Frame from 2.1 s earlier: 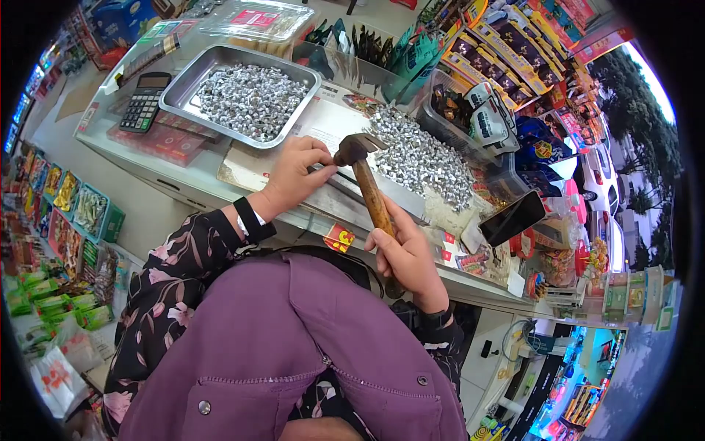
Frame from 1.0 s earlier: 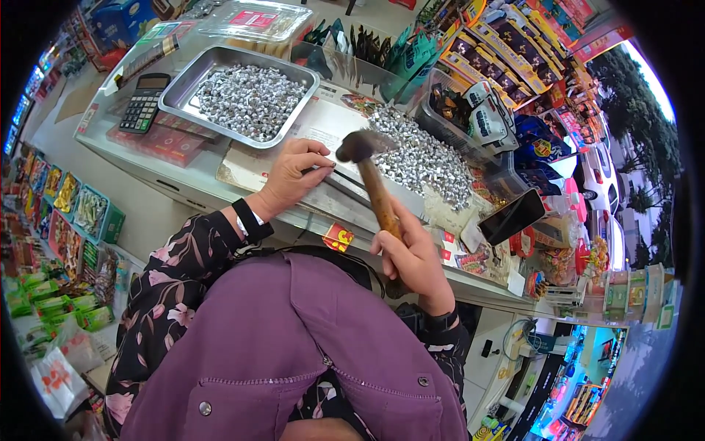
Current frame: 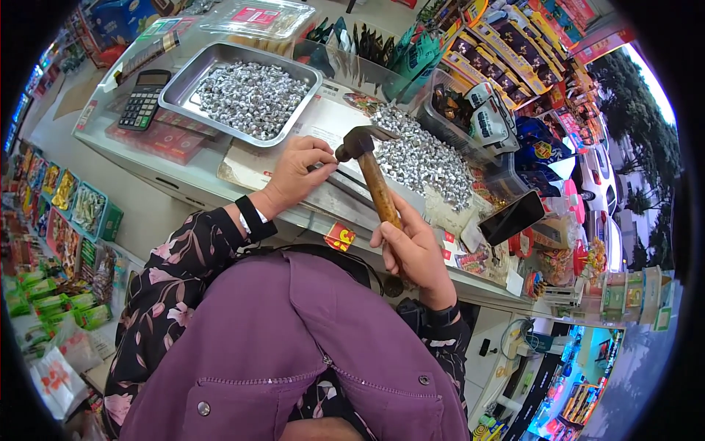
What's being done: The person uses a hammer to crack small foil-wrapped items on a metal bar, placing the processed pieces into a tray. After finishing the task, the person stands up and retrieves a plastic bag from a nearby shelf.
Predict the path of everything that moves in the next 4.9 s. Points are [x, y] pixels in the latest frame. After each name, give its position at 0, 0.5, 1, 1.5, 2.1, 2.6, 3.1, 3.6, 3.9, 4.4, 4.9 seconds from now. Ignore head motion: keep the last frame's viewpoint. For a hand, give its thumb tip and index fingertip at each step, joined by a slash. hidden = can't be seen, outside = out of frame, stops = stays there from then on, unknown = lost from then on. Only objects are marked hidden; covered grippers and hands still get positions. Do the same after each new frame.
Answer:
claw hammer with wooden handle: [376, 192] [377, 189] hidden hidden [372, 193] [382, 188] [392, 190] [399, 208] stops
left hand: [329, 168]/[331, 164] [329, 170]/[330, 166] [329, 171]/[329, 166] [330, 169]/[330, 165] [328, 170]/[329, 163] [315, 155]/[320, 147] [313, 144]/[318, 136] [320, 125]/[315, 121] [324, 102]/[329, 98] [344, 131]/[347, 133] [358, 130]/[358, 131]

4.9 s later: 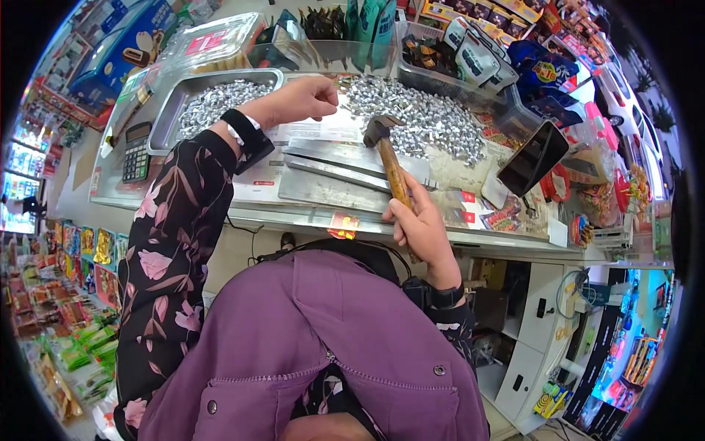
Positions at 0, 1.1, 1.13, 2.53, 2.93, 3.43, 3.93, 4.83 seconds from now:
claw hammer with wooden handle: [394, 175] [404, 170] [404, 169] [398, 176] [397, 176] [396, 175] [373, 184] [377, 177]
small silver piece: [336, 109] hidden hidden [330, 152] [330, 158] stops
left hand: [333, 111]/[335, 111] [339, 150]/[345, 147] [339, 151]/[346, 147] [325, 154]/[328, 148] [325, 159]/[328, 156] [326, 163]/[322, 158] [328, 165]/[324, 160] [319, 163]/[323, 156]
right hand: [394, 203]/[397, 172] [407, 193]/[410, 166] [407, 193]/[410, 167] [397, 200]/[400, 171] unknown

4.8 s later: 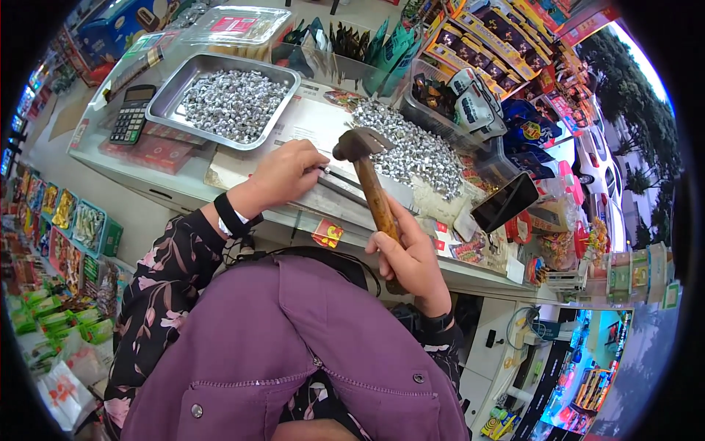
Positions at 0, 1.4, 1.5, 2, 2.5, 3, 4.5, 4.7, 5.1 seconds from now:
claw hammer with wooden handle: [373, 193] hidden hidden [391, 199] [381, 196] [386, 195] [389, 198] [382, 197] [362, 199]
small silver piece: hidden hidden hidden hidden hidden [333, 110] [319, 167] stops
left hand: [316, 169]/[321, 163] [325, 113]/[333, 112] [337, 123]/[345, 125] [343, 134]/[343, 129] [339, 132]/[338, 132] [319, 111]/[325, 111] [311, 167]/[308, 164] stops

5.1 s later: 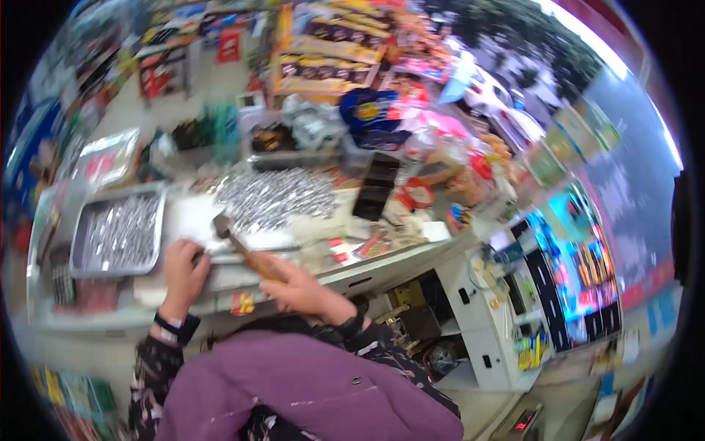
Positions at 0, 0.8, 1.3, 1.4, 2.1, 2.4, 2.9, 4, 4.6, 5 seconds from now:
claw hammer with wooden handle: [250, 259] [252, 254] [249, 268] [248, 264] [258, 251] [246, 264] [253, 249] [270, 239] stops
small silver piece: hidden hidden hidden hidden hidden hidden hidden hidden [217, 180] [207, 197]
left hand: [205, 256]/[200, 254] [213, 252]/[210, 250] [207, 254]/[204, 250] [208, 254]/[204, 250] [213, 251]/[213, 247] [188, 248]/[191, 241] [193, 246]/[194, 241] [207, 201]/[214, 198] [210, 200]/[209, 198] [198, 204]/[198, 201]
right hand: [265, 286]/[259, 252] [270, 283]/[258, 251] [260, 290]/[248, 254] [261, 288]/[249, 251] [270, 282]/[261, 248] [263, 287]/[251, 256] [270, 275]/[260, 243] [272, 264]/[273, 235] stops

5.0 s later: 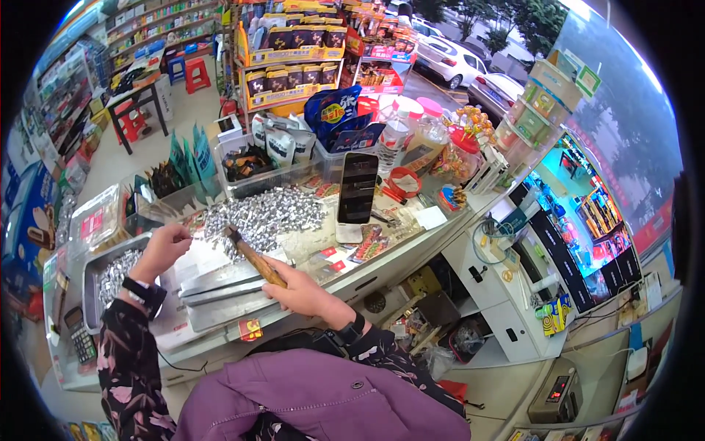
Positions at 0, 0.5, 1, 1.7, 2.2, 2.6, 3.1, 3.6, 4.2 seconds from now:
claw hammer with wooden handle: [260, 265] [271, 261] [249, 280] [241, 289] [240, 285] [240, 289] [269, 252] [269, 251] [261, 258]
small silver piece: [195, 236] [209, 287] [214, 284] [214, 283] [215, 283] hidden hidden hidden hidden
left hand: [188, 245]/[188, 241] [207, 292]/[204, 289] [211, 287]/[207, 285] [212, 287]/[208, 286] [211, 287]/[208, 285] [183, 286]/[182, 280] [214, 282]/[210, 281] [183, 250]/[183, 244] [208, 245]/[209, 243]
right hand: [266, 288]/[264, 258] [276, 283]/[272, 254] [268, 306]/[254, 274] [261, 313]/[246, 283] [260, 307]/[246, 279] [260, 312]/[247, 285] [275, 274]/[271, 248] [277, 270]/[273, 246] [268, 278]/[268, 249]

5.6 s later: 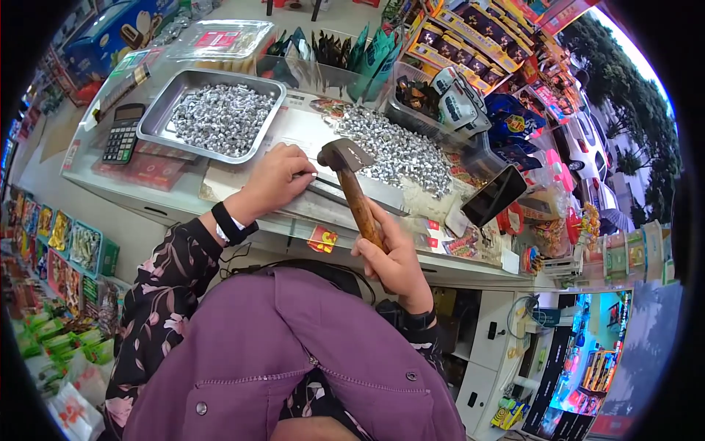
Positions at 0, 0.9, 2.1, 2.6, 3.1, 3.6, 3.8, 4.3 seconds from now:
claw hammer with wooden handle: hidden [348, 215] [339, 210] [381, 205] [375, 204] [365, 204] [364, 203] [370, 205]
left hand: [310, 178]/[309, 175] [314, 179]/[314, 175] [296, 158]/[302, 155] [317, 175]/[317, 169] [298, 117]/[306, 114] [321, 121]/[323, 119] [315, 115]/[318, 110] [292, 160]/[292, 157]

